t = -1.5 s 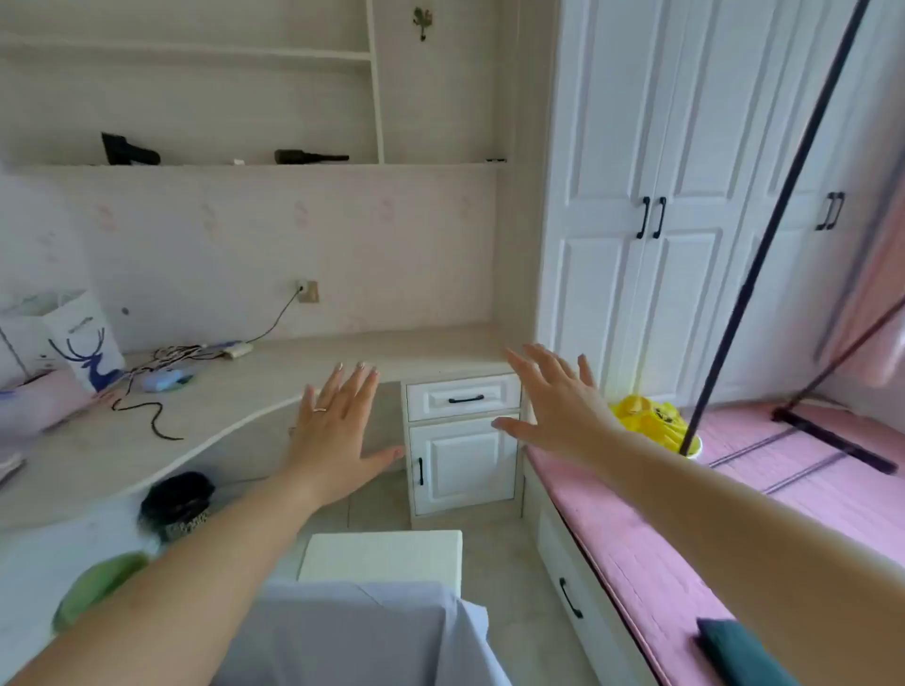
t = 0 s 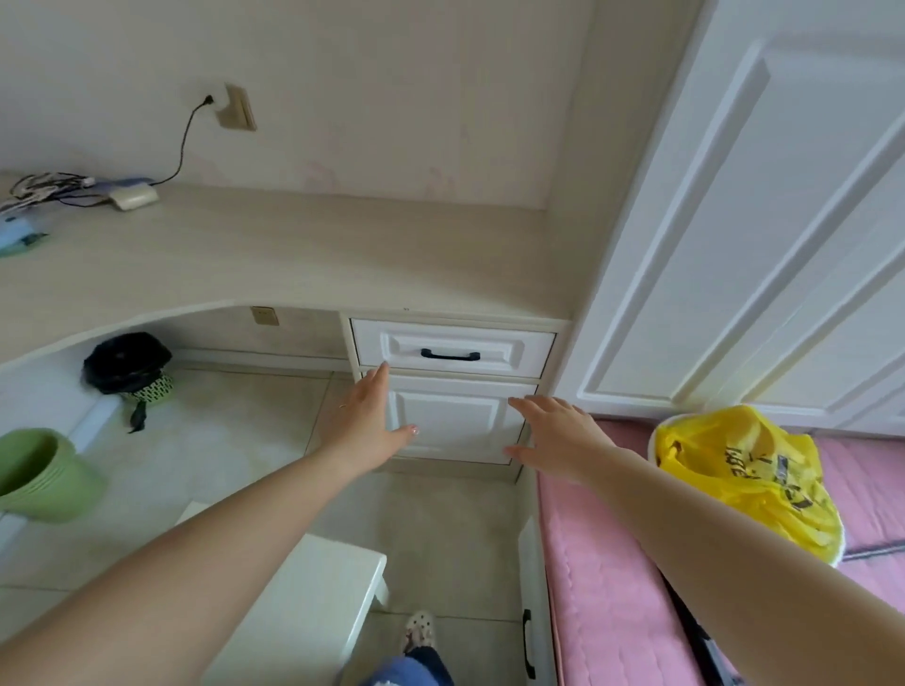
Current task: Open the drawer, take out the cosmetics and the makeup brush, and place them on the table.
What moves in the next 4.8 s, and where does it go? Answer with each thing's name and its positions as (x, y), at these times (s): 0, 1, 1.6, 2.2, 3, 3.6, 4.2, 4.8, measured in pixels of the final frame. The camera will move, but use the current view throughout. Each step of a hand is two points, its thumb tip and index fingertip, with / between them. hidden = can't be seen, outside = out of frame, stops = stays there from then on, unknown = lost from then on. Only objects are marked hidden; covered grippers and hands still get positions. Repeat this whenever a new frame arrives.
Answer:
white drawer with black handle: (451, 351) (451, 351) (445, 353) (441, 378) (398, 410) (397, 424) (393, 443) (438, 473)
light blue cosmetic bottle: hidden hidden hidden (342, 368) (342, 368) (342, 368) (342, 368) (440, 412)
left hand: (417, 423)/(383, 358) (429, 358)/(437, 334) (426, 382)/(440, 360) (416, 418)/(431, 395) (391, 395)/(412, 373) (372, 422)/(371, 411) (376, 433)/(373, 422) (406, 406)/(422, 421)
right hand: (504, 446)/(509, 391) (455, 363)/(456, 340) (451, 376)/(451, 359) (452, 424)/(446, 394) (408, 403)/(427, 378) (402, 420)/(422, 415) (397, 435)/(417, 428) (467, 430)/(485, 419)

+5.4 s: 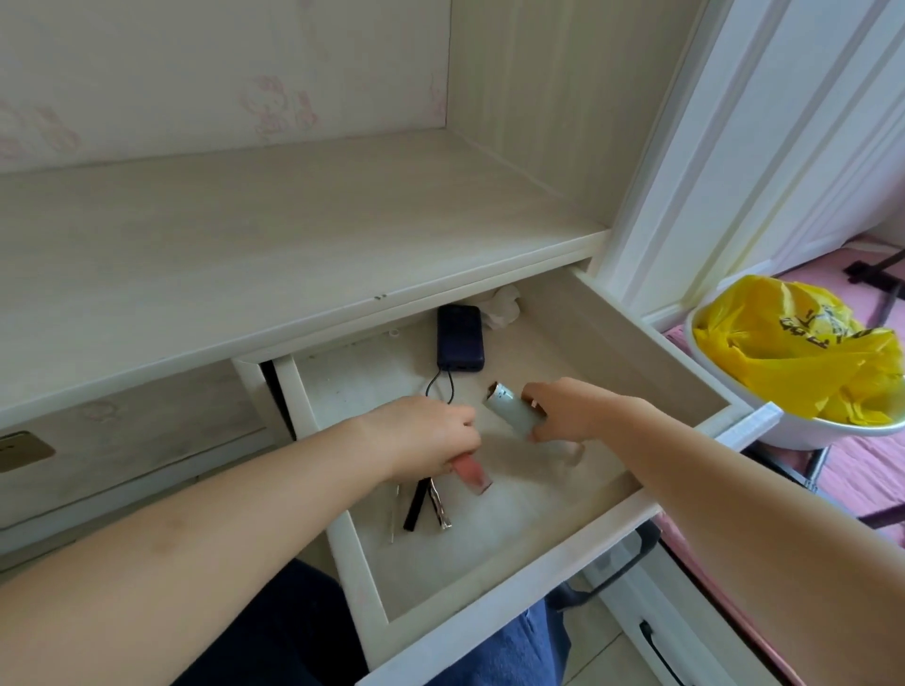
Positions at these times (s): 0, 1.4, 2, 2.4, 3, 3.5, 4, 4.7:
pink lip gloss tube: (468, 471) outside outside outside stops
light blue cosmetic bottle: (526, 417) outside outside outside stops
thin pale makeup brush: (429, 439) (429, 439) (429, 439) (429, 439) (429, 439) (429, 439) (395, 487) (424, 401)
black powder brush: (417, 501) (417, 501) (417, 501) (417, 501) (417, 501) (417, 501) (420, 499) (467, 405)
left hand: (457, 452)/(461, 446) outside outside outside (117, 224)/(108, 185) (409, 429)/(405, 417) (390, 468)/(387, 464) (392, 434)/(379, 439)
right hand: (527, 436)/(526, 407) outside outside outside (241, 200)/(250, 108) (453, 417)/(454, 407) (418, 464)/(448, 467) (472, 376)/(468, 380)

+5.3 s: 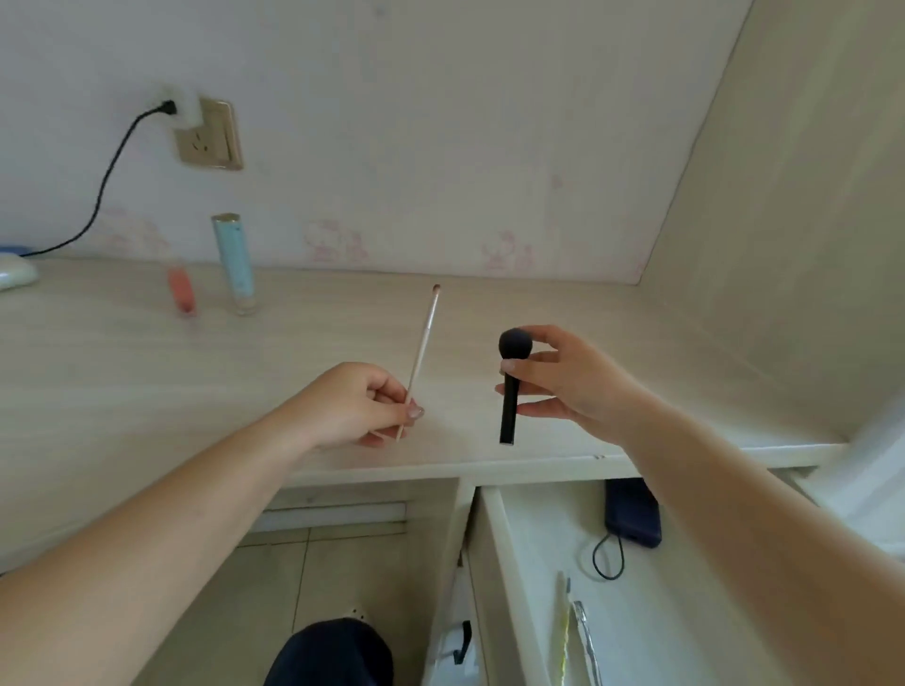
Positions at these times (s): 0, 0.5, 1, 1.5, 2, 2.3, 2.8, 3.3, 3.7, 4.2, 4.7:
thin pale makeup brush: (419, 361) (290, 301) (293, 310) stops
black powder brush: (511, 385) (349, 312) (334, 308) stops
slim gold makeup pencil: (564, 632) (564, 632) (564, 632) (564, 632) (564, 632) (564, 632) (564, 632) (558, 657) (551, 643) (627, 568) (504, 374)
silver cosmetic pen: (587, 645) (587, 645) (587, 645) (587, 645) (587, 645) (587, 645) (587, 645) (581, 671) (611, 661) (667, 556) (557, 374)
left hand: (423, 411)/(413, 410) (293, 326)/(285, 344) (291, 321)/(282, 342) (293, 322)/(281, 340) (350, 306)/(345, 314) (507, 371)/(499, 377) (591, 589)/(561, 580) (557, 640)/(546, 639) (549, 625)/(549, 641) (623, 572)/(626, 570) (506, 377)/(512, 379)
right hand: (503, 363)/(503, 336) (338, 291)/(353, 297) (321, 293)/(347, 288) (326, 289)/(352, 288) (414, 296)/(413, 290) (529, 361)/(528, 355) (590, 599)/(593, 582) (572, 639)/(612, 652) (597, 622)/(615, 641) (671, 540)/(666, 541) (566, 355)/(553, 348)

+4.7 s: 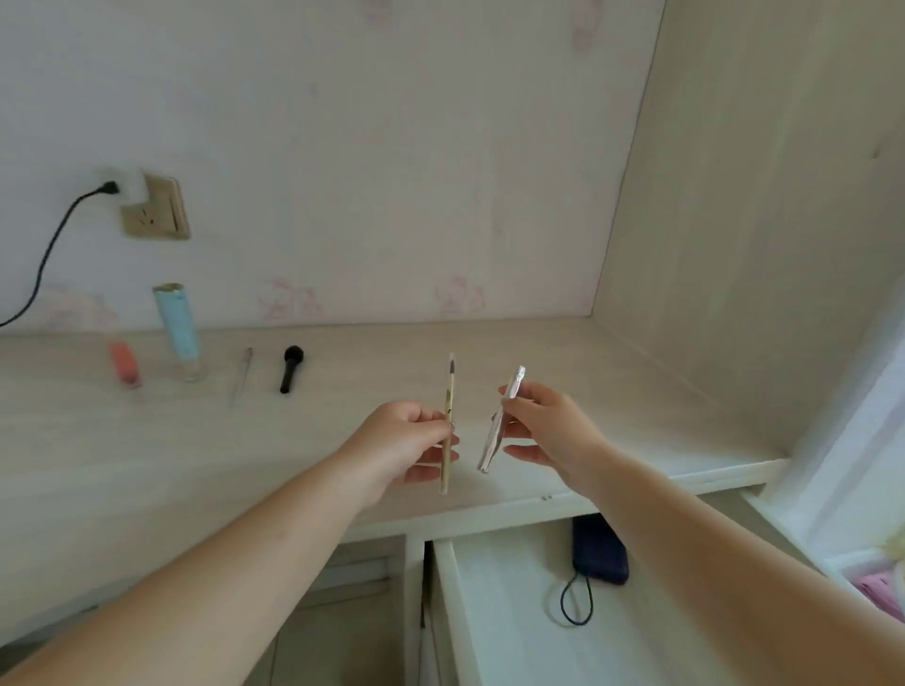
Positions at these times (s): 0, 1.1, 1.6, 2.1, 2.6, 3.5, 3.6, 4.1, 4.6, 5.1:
white drawer with black handle: (622, 622) (622, 622) (622, 622) (622, 622) (622, 622) outside outside (656, 676) (611, 580) (586, 557)
slim gold makeup pencil: (448, 423) (344, 365) stops
silver cosmetic pen: (501, 419) (370, 360) (374, 365) (367, 360) stops
left hand: (449, 427)/(455, 427) (342, 367)/(338, 375) (338, 366)/(335, 364) (361, 369)/(355, 350) (626, 615)/(630, 560) outside outside (633, 681)/(632, 582) (553, 558)/(533, 439) (522, 513)/(524, 438)
right hand: (507, 399)/(494, 393) (364, 354)/(370, 365) (364, 351)/(381, 347) (400, 363)/(416, 351) (634, 594)/(620, 538) outside outside (646, 651)/(628, 556) (586, 545)/(577, 440) (574, 528)/(572, 457)

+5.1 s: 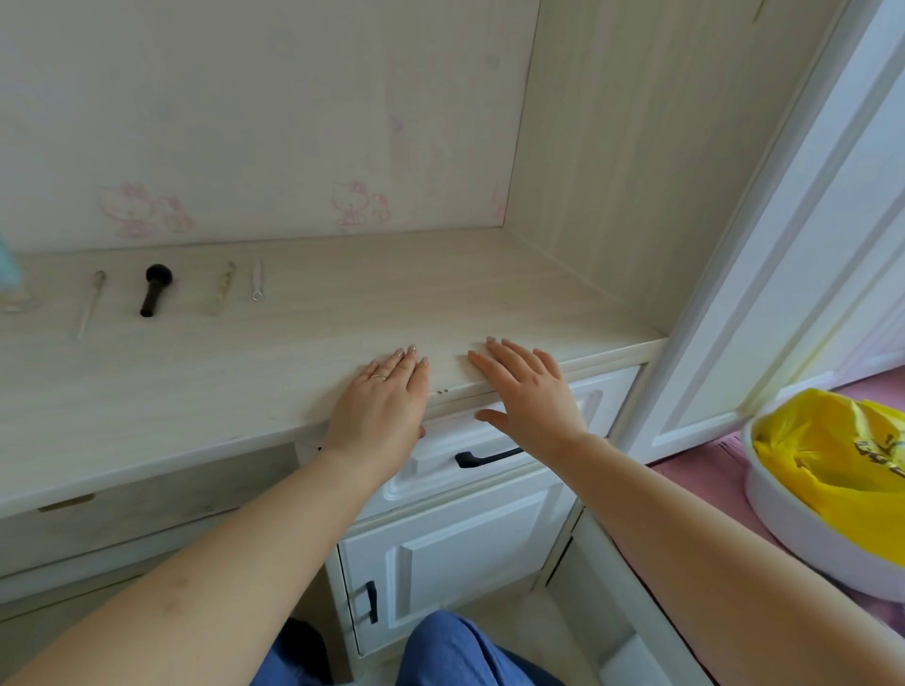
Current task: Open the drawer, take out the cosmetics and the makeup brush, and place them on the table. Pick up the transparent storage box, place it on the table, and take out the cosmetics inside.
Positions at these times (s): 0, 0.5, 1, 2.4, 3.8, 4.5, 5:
left hand: (427, 414)/(425, 341) (442, 409)/(431, 344) (391, 321)/(384, 280) unknown
right hand: (481, 424)/(477, 358) (479, 413)/(471, 343) (431, 308)/(426, 276) (152, 120)/outside unknown

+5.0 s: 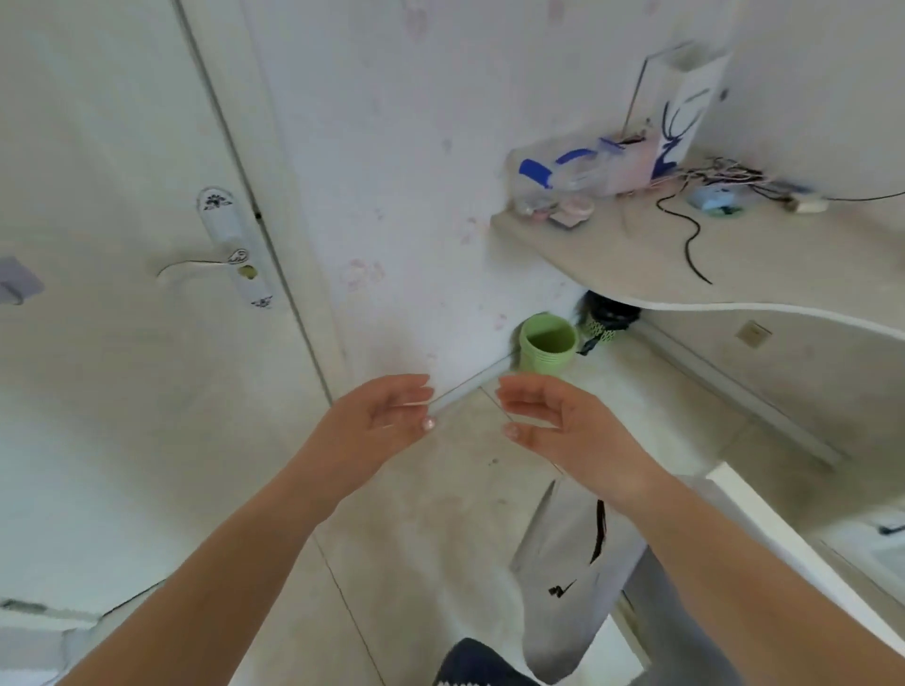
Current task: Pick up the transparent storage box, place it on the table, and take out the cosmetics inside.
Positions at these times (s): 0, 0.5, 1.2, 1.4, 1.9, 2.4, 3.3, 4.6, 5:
clear storage box with blue handle: (561, 180) (561, 180) (561, 180) (567, 181) (563, 193) (567, 197) (546, 291) outside hidden
left hand: (436, 419)/(435, 378) (518, 239)/(517, 223) (564, 149)/(531, 156) (554, 164)/(518, 167) (550, 171)/(534, 175) (539, 172)/(534, 173) (487, 212)/(489, 215) outside outside
right hand: (503, 430)/(497, 383) (566, 246)/(567, 230) (614, 152)/(618, 141) (621, 152)/(621, 142) (615, 152)/(617, 144) (625, 153)/(630, 149) (592, 276)/(590, 284) outside unknown

